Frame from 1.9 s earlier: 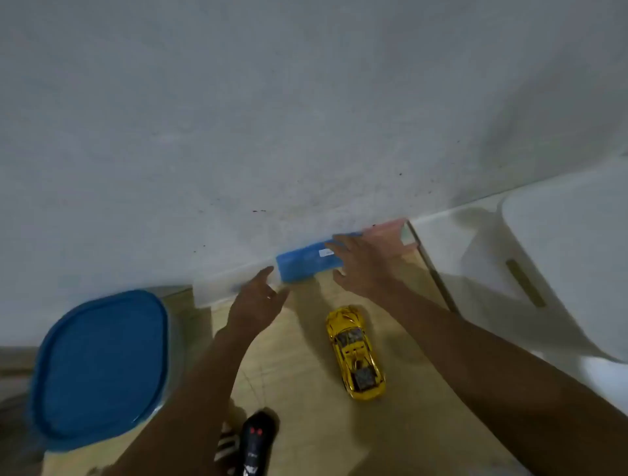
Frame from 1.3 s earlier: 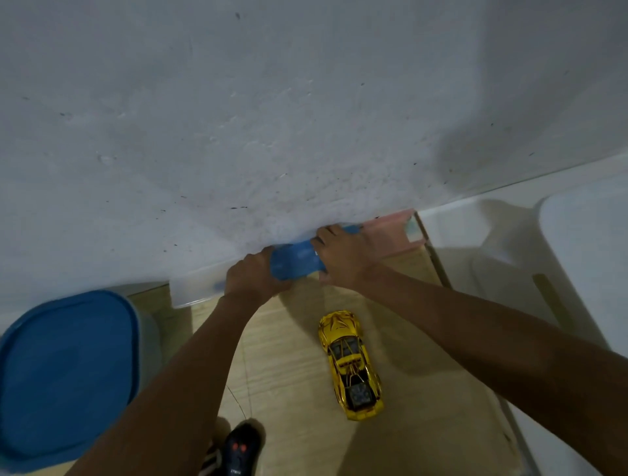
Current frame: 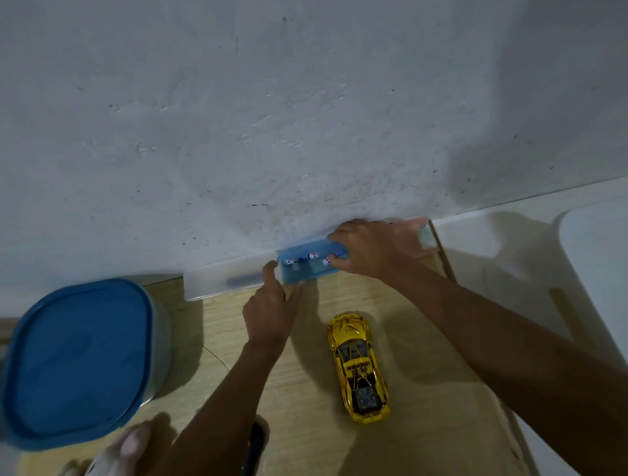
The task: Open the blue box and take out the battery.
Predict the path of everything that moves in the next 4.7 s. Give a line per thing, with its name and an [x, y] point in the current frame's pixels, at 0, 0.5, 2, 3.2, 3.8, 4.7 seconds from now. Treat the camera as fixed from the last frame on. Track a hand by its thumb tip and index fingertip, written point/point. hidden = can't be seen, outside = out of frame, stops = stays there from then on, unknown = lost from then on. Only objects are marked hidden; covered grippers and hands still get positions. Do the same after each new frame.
bunch of blue and white batteries: [310, 260] [310, 260] [307, 273] [346, 280] [348, 287] [349, 281]
left hand: [302, 279]/[272, 261] [294, 276]/[293, 278] [293, 274]/[290, 279] [293, 275]/[291, 281] stops
right hand: [331, 252]/[331, 234] [333, 241]/[346, 251] [308, 280]/[302, 265] [326, 280]/[344, 280] [346, 292]/[347, 273] [353, 302]/[352, 292]

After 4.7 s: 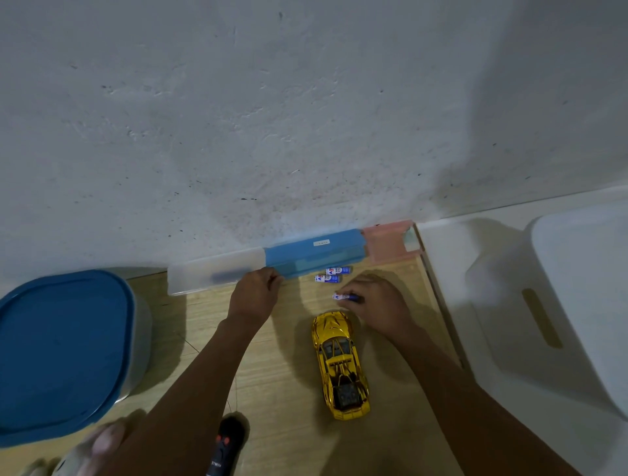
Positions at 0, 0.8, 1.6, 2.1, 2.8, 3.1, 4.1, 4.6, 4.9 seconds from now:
clear plastic box: [217, 272] [217, 272] [217, 272] [194, 276] [190, 278] [194, 279] [200, 284] [206, 281] [212, 280]
black-handled screwdriver: hidden hidden hidden hidden hidden [200, 284] [209, 289] [217, 269] [220, 265]
left hand: [279, 275]/[276, 283] [282, 275]/[276, 260] [223, 295]/[176, 268] [203, 291]/[183, 285] [199, 294]/[176, 288] [198, 295]/[178, 290] [194, 301]/[182, 300] [185, 300]/[185, 294] [189, 304]/[189, 300]
right hand: [338, 301]/[337, 291] [343, 272]/[339, 258] [263, 278]/[256, 265] [232, 296]/[232, 280] [210, 285]/[217, 274] [210, 276]/[218, 268] [216, 285]/[224, 284] [226, 269]/[223, 261] [227, 264]/[233, 261]

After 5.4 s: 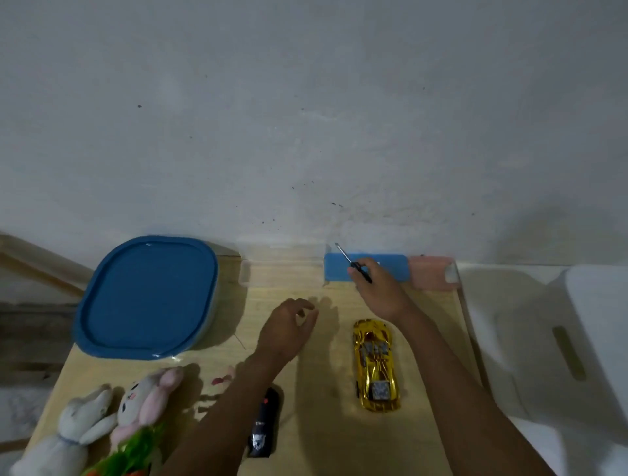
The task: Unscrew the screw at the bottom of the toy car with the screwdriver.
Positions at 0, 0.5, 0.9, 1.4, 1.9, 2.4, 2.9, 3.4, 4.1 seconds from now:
black-handled screwdriver: [354, 264] [423, 320] [437, 343] [392, 327] [361, 342] [344, 349] [355, 326] [367, 310] [376, 334]
gold toy car: [376, 364] [376, 362] [373, 363] [351, 327] [334, 349] [324, 379] [332, 358] [334, 334] [334, 335]
black battery cover: hidden hidden hidden [359, 329] [336, 356] [324, 386] [333, 367] [336, 338] [336, 338]
left hand: [317, 311]/[314, 308] [407, 370]/[356, 330] [397, 371]/[358, 338] [348, 313]/[369, 324] [325, 326]/[343, 343] [317, 353]/[335, 370] [323, 345]/[342, 337] [318, 320]/[344, 329] [318, 323]/[343, 329]
right hand: [349, 268]/[348, 273] [412, 315]/[410, 327] [417, 339]/[437, 369] [368, 330]/[366, 320] [342, 349]/[334, 322] [326, 362]/[321, 363] [333, 337]/[327, 339] [366, 316]/[361, 326] [377, 329]/[368, 332]

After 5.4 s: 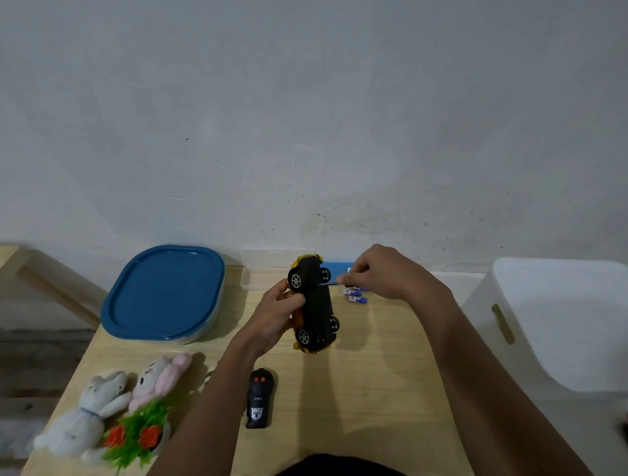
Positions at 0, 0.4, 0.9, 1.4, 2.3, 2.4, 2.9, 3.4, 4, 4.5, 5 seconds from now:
black-handled screwdriver: [339, 283] [344, 280] [343, 267] [334, 257] [329, 256] [332, 257] [335, 260] stops
gold toy car: [313, 303] [311, 298] [306, 288] [295, 274] [292, 276] [294, 277] [297, 278] [299, 280] [300, 280] [301, 281] [303, 284]
black battery cover: [317, 303] [315, 298] [311, 287] [301, 274] [298, 276] [300, 277] [303, 278] [305, 280] [306, 280] stops
left hand: [307, 299]/[313, 284] [305, 293]/[312, 280] [302, 282]/[308, 269] [291, 270]/[297, 254] [288, 273]/[295, 256] [289, 274]/[297, 257] [292, 276]/[300, 259] [293, 278]/[301, 260] [296, 277]/[302, 259] [297, 278]/[303, 261] [300, 280]/[304, 263]
right hand: [336, 276]/[350, 285] [354, 274]/[362, 293] [346, 268]/[338, 261] [335, 259]/[335, 257] [328, 257]/[335, 258] [329, 266]/[331, 254] [328, 262]/[335, 260] [329, 249]/[348, 273] [331, 257]/[339, 261] [331, 266]/[333, 256] [329, 263]/[339, 263]

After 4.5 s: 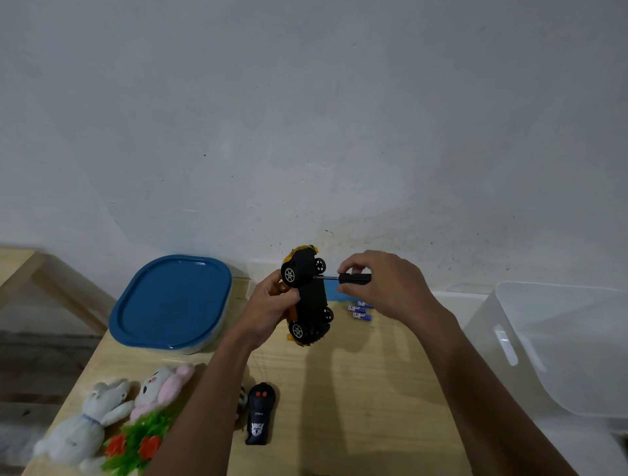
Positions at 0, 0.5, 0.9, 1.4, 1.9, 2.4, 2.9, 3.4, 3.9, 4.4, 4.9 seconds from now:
black-handled screwdriver: [342, 278] [343, 279] [340, 280] [340, 279] [338, 278] [340, 278] [338, 279] [339, 278] [339, 279] [342, 280] [332, 289]
gold toy car: [306, 295] [308, 299] [306, 299] [306, 298] [304, 298] [305, 300] [305, 301] [304, 300] [304, 303] [305, 302] [306, 311]
black battery cover: [312, 295] [314, 298] [312, 299] [312, 298] [311, 298] [311, 298] [311, 299] [310, 299] [310, 302] [308, 301] [308, 309]
left hand: [302, 293]/[309, 276] [305, 295]/[310, 278] [299, 295]/[308, 281] [302, 293]/[308, 280] [303, 294]/[309, 281] [303, 294]/[309, 284] [302, 296]/[308, 284] [300, 294]/[305, 281] [300, 297]/[306, 285] [298, 293]/[309, 290] [297, 297]/[319, 296]
right hand: [337, 282]/[338, 272] [334, 279]/[344, 279] [333, 284]/[343, 281] [332, 272]/[346, 282] [336, 269]/[345, 282] [334, 278]/[338, 275] [340, 278]/[332, 271] [337, 279]/[330, 274] [336, 278]/[341, 282] [339, 287]/[341, 280] [319, 300]/[322, 300]

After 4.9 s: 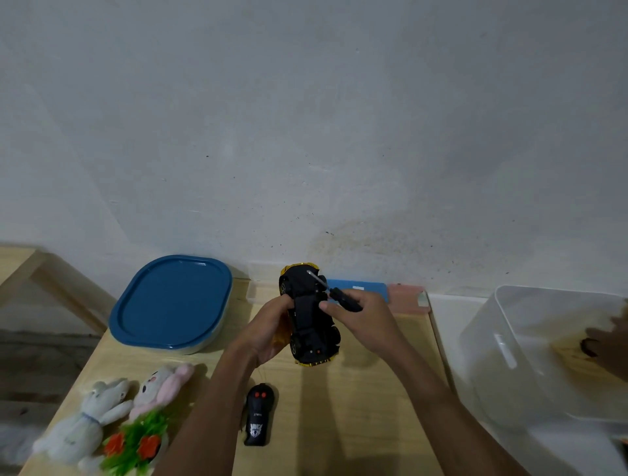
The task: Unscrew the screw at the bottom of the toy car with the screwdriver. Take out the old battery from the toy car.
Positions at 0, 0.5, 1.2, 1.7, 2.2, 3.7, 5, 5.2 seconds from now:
black-handled screwdriver: [335, 292] [361, 293] [378, 363] [396, 365] [396, 366] hidden hidden hidden
gold toy car: [309, 314] [305, 321] [306, 328] [310, 328] [319, 326] [331, 317] [328, 314] [326, 314]
black battery cover: [310, 312] [340, 313] [364, 377] [377, 378] stops
blue and white battery: hidden [304, 310] [306, 318] [309, 318] [319, 317] [334, 310] [341, 311] [339, 312]
left hand: [300, 300]/[321, 299] [299, 309]/[314, 306] [298, 318]/[311, 314] [303, 317]/[316, 316] [313, 316]/[324, 312] [328, 306]/[332, 290] [320, 296]/[331, 291] [321, 298]/[329, 288]
right hand: [322, 303]/[324, 303] [350, 304]/[353, 315] [370, 367]/[369, 376] [388, 366]/[387, 369] [393, 369]/[396, 374] [344, 301]/[343, 310] [323, 311]/[323, 304] [320, 315]/[322, 306]

